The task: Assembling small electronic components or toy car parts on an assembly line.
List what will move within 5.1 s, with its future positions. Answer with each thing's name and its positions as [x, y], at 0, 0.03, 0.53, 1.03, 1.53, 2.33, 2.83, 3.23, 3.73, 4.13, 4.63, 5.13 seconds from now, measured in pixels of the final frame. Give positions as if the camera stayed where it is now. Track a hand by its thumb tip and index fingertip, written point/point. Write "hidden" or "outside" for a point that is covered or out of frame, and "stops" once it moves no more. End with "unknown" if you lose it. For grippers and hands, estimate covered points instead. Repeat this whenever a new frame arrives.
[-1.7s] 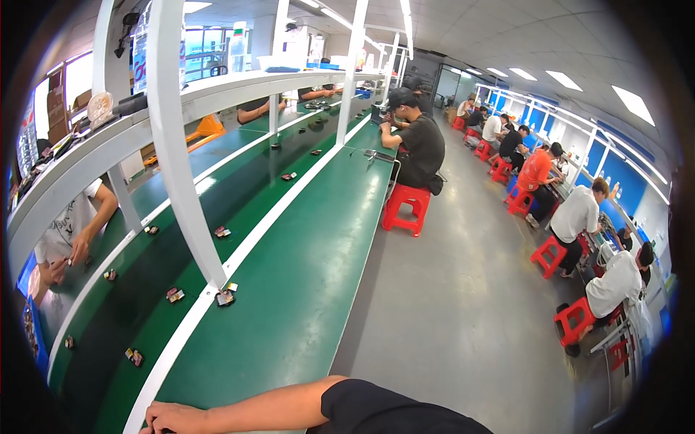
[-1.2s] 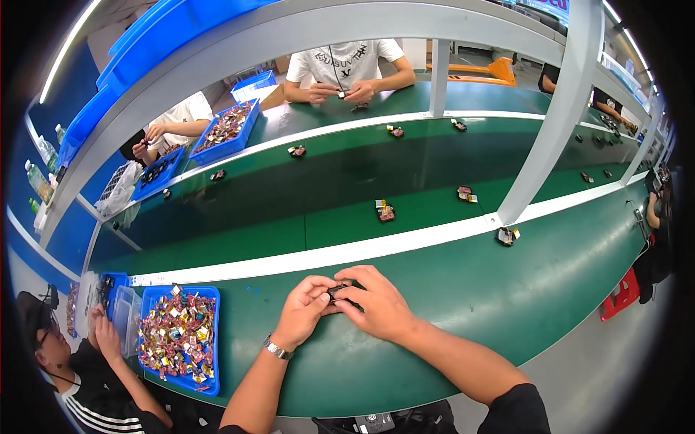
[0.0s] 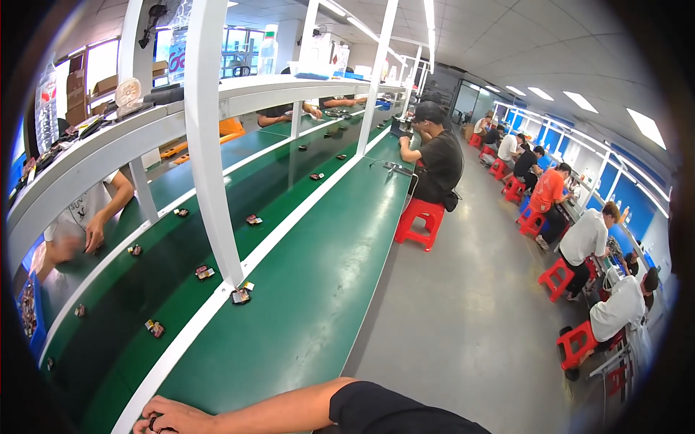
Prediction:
right hand: [165, 433]/[167, 433] outside/[167, 433] outside/[167, 433] outside outside/[154, 433] outside/[157, 433] [164, 427]/[165, 427] [164, 430]/[164, 427] outside/[162, 427] outside/[161, 427] [155, 431]/[145, 426] [155, 429]/[145, 427]

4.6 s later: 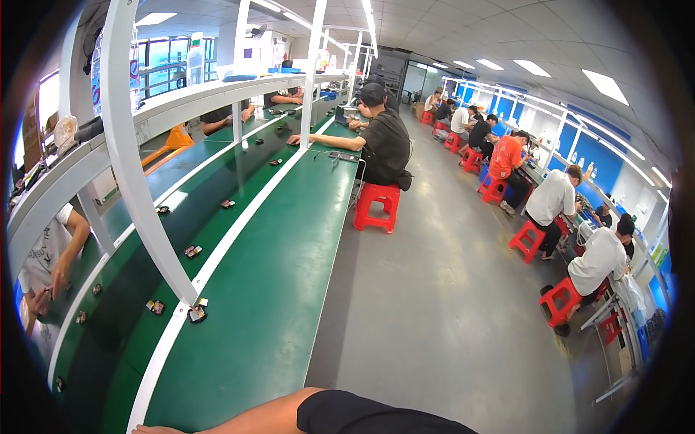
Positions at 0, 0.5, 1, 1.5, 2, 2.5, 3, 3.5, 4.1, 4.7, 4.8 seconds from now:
black casing with pink circuit board: hidden hidden hidden hidden outside outside [118, 377] [121, 344] stops
black casing with pink circuit board: [155, 307] [155, 307] [155, 307] [155, 307] [155, 307] [155, 307] [155, 307] [171, 282] [185, 262] [207, 247] [206, 270]
right hand: outside outside outside outside outside outside [126, 381]/[120, 371] [196, 318]/[198, 316] [185, 276]/[186, 253] [210, 261]/[216, 242] [216, 283]/[218, 262]

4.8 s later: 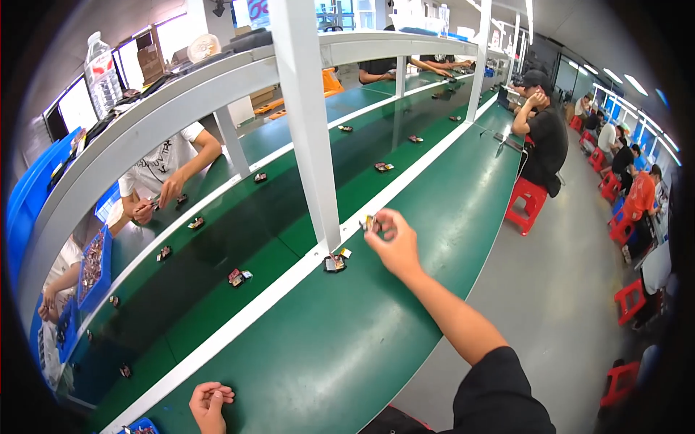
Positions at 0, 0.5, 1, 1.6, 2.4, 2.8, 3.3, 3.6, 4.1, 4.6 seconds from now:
black casing with pink circuit board: [371, 225] [236, 407] [202, 382] [219, 376] [201, 387] [213, 388] stops
left hand: [216, 390]/[217, 386] [211, 394]/[227, 387] [205, 383]/[204, 366] [220, 377]/[219, 363] [205, 392]/[199, 378] [220, 391]/[216, 376] stops
right hand: [368, 237]/[377, 216] [254, 403]/[217, 385] [214, 383]/[200, 373] [223, 379]/[218, 369] [215, 397]/[211, 392] [228, 394]/[223, 390] [226, 392]/[218, 387] [227, 392]/[216, 387] stops

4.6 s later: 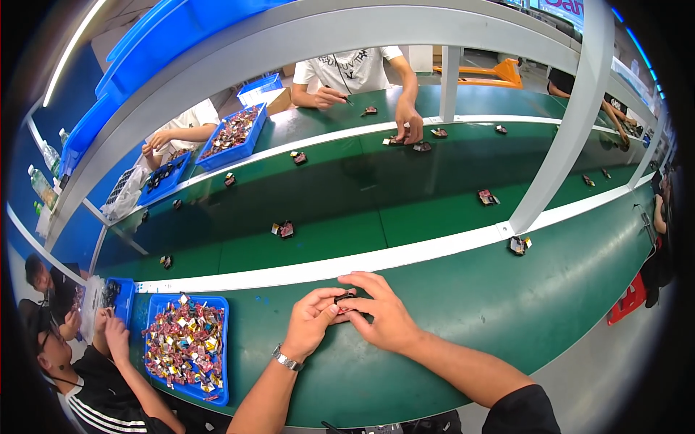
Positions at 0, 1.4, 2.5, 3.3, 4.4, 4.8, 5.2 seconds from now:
left hand: [336, 304]/[343, 290] [322, 303]/[323, 287] [328, 295]/[332, 284] [323, 292]/[325, 282] unknown
right hand: [351, 314]/[341, 303] [330, 316]/[332, 307] [330, 305]/[337, 301] [318, 316]/[334, 302] [314, 302]/[318, 293] [313, 294]/[318, 286] [350, 310]/[351, 301]

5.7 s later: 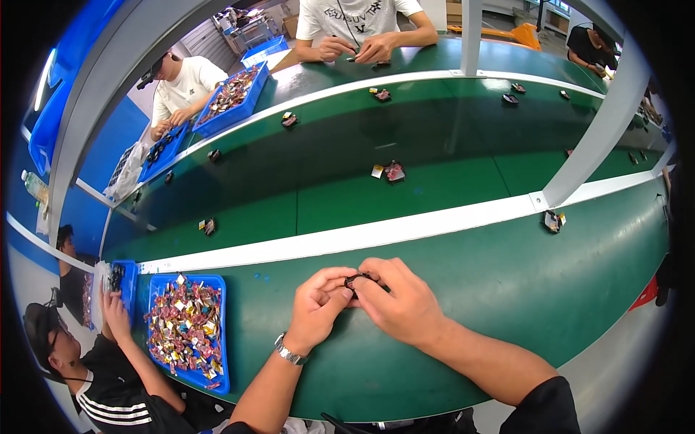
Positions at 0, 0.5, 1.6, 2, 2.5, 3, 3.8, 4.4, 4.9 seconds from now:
black casing with pink circuit board: [359, 285] [365, 287] [503, 175] stops
black casing with pink circuit board: [393, 171] [393, 171] [414, 170] [360, 305] [325, 299] [334, 311] [342, 303] stops
left hand: [347, 291]/[354, 271] [346, 289]/[352, 271] [338, 271]/[342, 260] [339, 270]/[357, 265] [350, 284]/[359, 253] [354, 300]/[364, 274] [349, 289]/[361, 272] [346, 286]/[358, 271] [346, 284]/[357, 270]
right hand: [366, 293]/[365, 284] [365, 293]/[364, 283] [404, 174]/[417, 159] [374, 292]/[375, 244] [375, 290]/[361, 272] [371, 298]/[369, 291] [363, 298]/[361, 289] [363, 296]/[357, 286] [360, 296]/[352, 285]

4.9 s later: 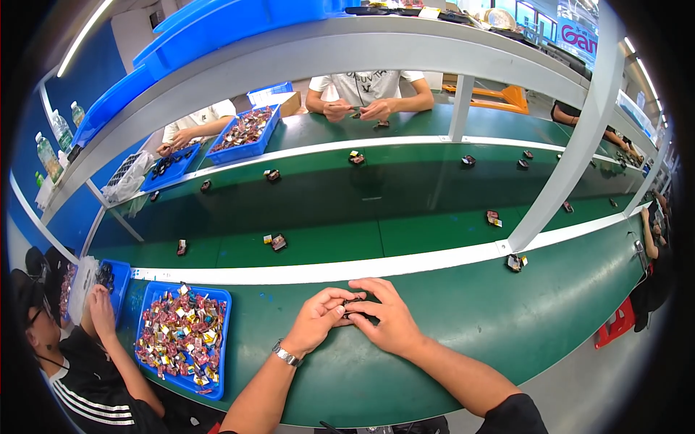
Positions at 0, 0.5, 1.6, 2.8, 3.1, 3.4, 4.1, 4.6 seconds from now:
black casing with pink circuit board: [352, 309] [360, 307] [354, 303] [339, 308] [332, 306] [370, 247] [405, 240] [405, 240]
black casing with pink circuit board: [277, 243] [277, 243] [277, 243] [277, 243] [277, 243] [277, 243] [353, 259] [332, 326]
left hand: [343, 307]/[352, 295] [339, 305]/[347, 295] [340, 303]/[349, 290] [345, 302]/[353, 292] [341, 299]/[348, 286] [341, 292]/[344, 278] [336, 277]/[338, 277] [338, 284]/[353, 291]
right hand: [355, 316]/[350, 305] [352, 315]/[347, 305] [359, 313]/[353, 303] [363, 308]/[355, 299] [353, 311]/[349, 298] [380, 249]/[381, 236] [359, 255]/[369, 237] [366, 311]/[359, 288]

